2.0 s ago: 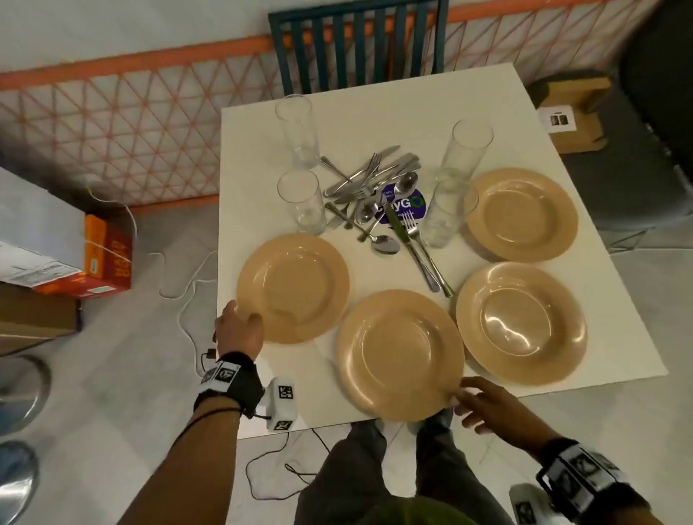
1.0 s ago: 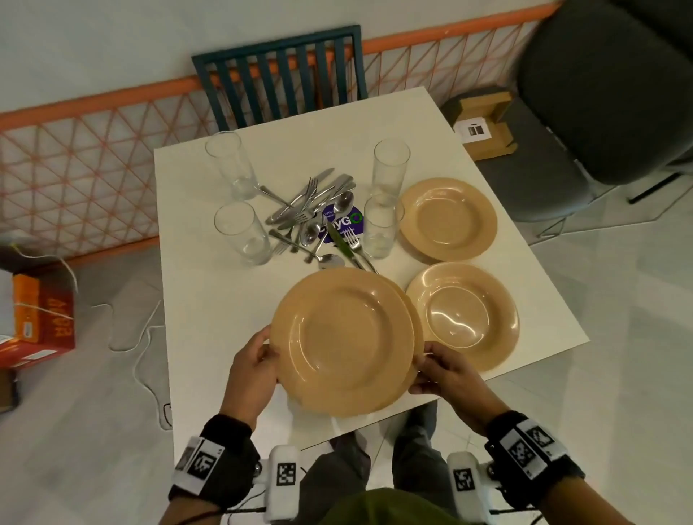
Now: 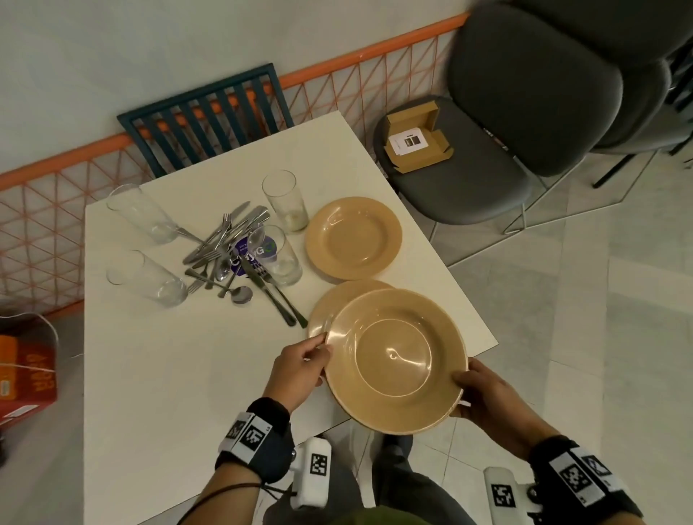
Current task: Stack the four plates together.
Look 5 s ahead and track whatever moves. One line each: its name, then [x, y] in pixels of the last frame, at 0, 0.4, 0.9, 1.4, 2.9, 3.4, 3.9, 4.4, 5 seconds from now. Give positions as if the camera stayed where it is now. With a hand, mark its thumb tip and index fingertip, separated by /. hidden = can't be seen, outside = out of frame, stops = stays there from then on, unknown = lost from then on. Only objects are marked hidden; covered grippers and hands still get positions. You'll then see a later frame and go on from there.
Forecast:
tan plate: [395, 360] [430, 341] [431, 321] [412, 310] hidden hidden hidden hidden hidden
tan plate: [349, 316] [354, 336] [313, 365] [374, 314] [459, 292] [450, 304] hidden hidden hidden
tan plate: [353, 238] [353, 238] [353, 238] [353, 238] [353, 236] [416, 262] [416, 309] [410, 323] hidden
left hand: [329, 345]/[328, 329] [313, 334]/[304, 319] [256, 360]/[269, 348] [308, 303]/[321, 290] [352, 270]/[347, 268] [368, 280]/[363, 256] [357, 292]/[359, 274] [355, 300]/[355, 286] unknown
right hand: [455, 374]/[441, 366] [487, 362]/[473, 350] [487, 338]/[472, 331] [459, 304]/[446, 297] [517, 262]/[500, 264] [503, 266]/[484, 268] [478, 290]/[458, 297] [460, 317]/[452, 309] unknown

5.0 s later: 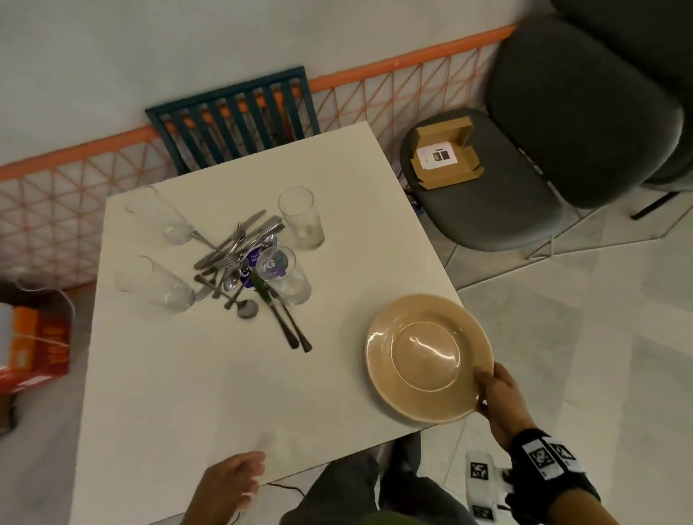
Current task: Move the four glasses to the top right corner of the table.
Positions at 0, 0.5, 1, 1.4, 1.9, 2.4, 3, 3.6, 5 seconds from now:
clear glass with yellowish base: [302, 218] [302, 218] [302, 218] hidden hidden hidden hidden [350, 110] [350, 110]

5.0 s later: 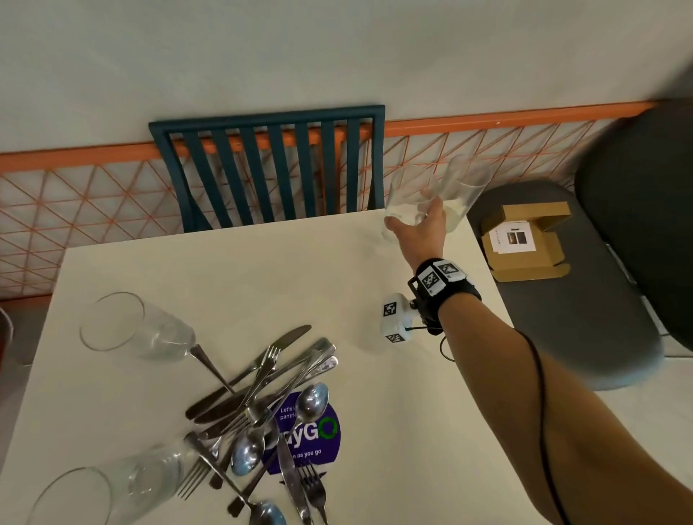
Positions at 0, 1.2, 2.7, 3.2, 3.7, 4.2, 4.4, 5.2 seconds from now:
clear drinking glass: [139, 327] [139, 327] hidden hidden [478, 231] stops

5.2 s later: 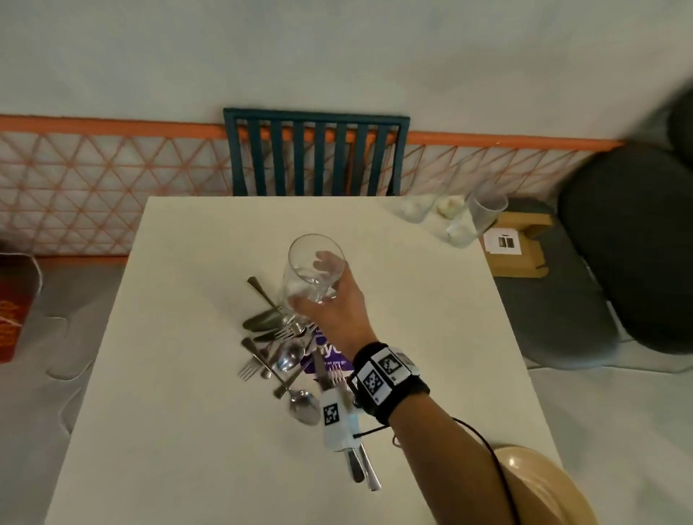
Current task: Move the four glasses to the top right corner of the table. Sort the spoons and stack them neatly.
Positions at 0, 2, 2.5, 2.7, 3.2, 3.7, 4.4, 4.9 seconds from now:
metal spoon: [283, 382] [283, 382] [283, 382] [281, 387] [295, 397] [368, 466] [413, 451] [417, 438]
metal spoon: [297, 346] [297, 346] [297, 346] [297, 346] [297, 346] [297, 346] [297, 346] [332, 311]

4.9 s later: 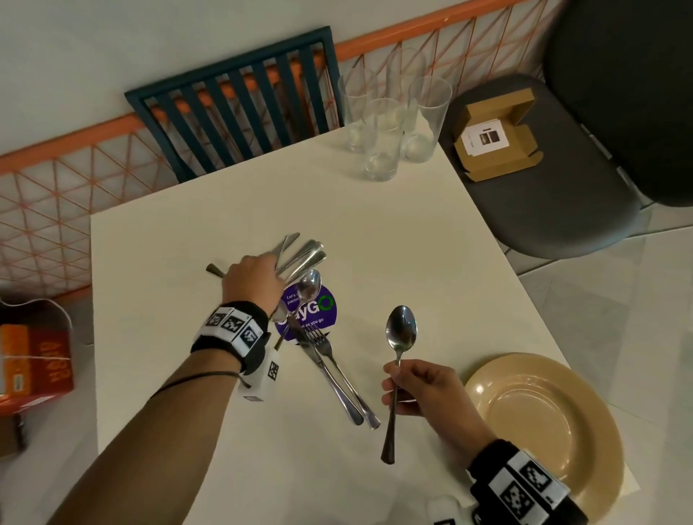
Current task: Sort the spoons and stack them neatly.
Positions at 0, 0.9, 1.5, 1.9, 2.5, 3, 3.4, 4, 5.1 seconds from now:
metal spoon: [396, 377] [339, 385] [335, 380] [346, 374] [369, 369] [363, 360] [354, 375] [340, 402] [374, 378]
metal spoon: [292, 276] [285, 350] [334, 362] [352, 364] [374, 370] [370, 369] [363, 380] [347, 395] [374, 366]
metal spoon: [225, 276] [225, 276] [225, 276] [225, 276] [225, 276] [243, 295] [234, 309] [167, 363] [366, 393]
left hand: [278, 274]/[274, 272] [243, 409]/[243, 394] [303, 438]/[297, 419] [319, 440]/[323, 418] [219, 295]/[226, 286] [210, 292]/[223, 284] [194, 318]/[208, 315] [134, 416]/[141, 398] [347, 441]/[346, 420]
right hand: [393, 368]/[384, 374] [333, 390]/[319, 390] [330, 391]/[313, 394] [341, 383]/[330, 382] [364, 368]/[355, 371] [356, 361]/[349, 365] [346, 374]/[342, 385] [331, 407]/[326, 413] [370, 391]/[362, 389]

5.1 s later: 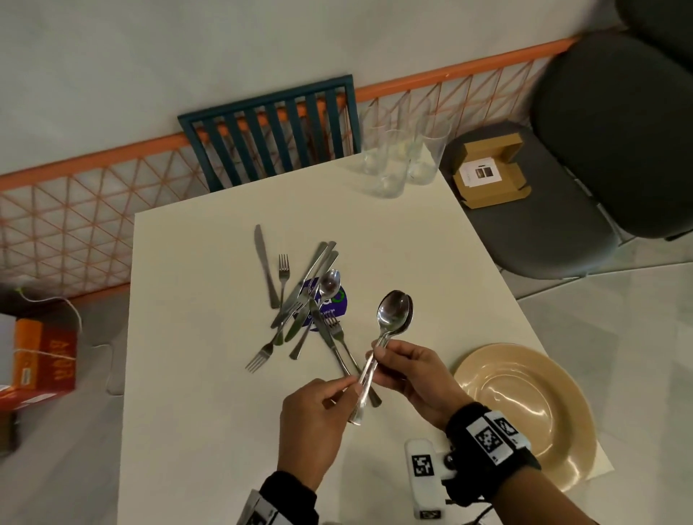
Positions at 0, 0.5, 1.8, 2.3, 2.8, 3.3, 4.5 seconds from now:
metal spoon: [380, 349] [388, 345] [390, 369] [361, 381] [356, 387] [330, 396] [276, 433]
metal spoon: [378, 350] [386, 346] [386, 368] [359, 382] [354, 389] [330, 396] [276, 433]
metal spoon: [375, 351] [383, 348] [385, 370] [358, 383] [353, 387] [330, 395] [278, 431]
metal spoon: [316, 310] [316, 310] [296, 323] [344, 353] [354, 376] [335, 385] [291, 415]
left hand: [357, 387]/[357, 373] [309, 340]/[307, 339] [280, 359]/[284, 345] [331, 418]/[337, 401] [329, 439]/[341, 407] [328, 444]/[328, 435] [261, 468]/[271, 473]
right hand: [377, 353]/[370, 353] [386, 345]/[381, 342] [388, 372]/[383, 369] [360, 385]/[354, 384] [353, 392]/[344, 392] [324, 411]/[319, 406] [270, 450]/[267, 437]

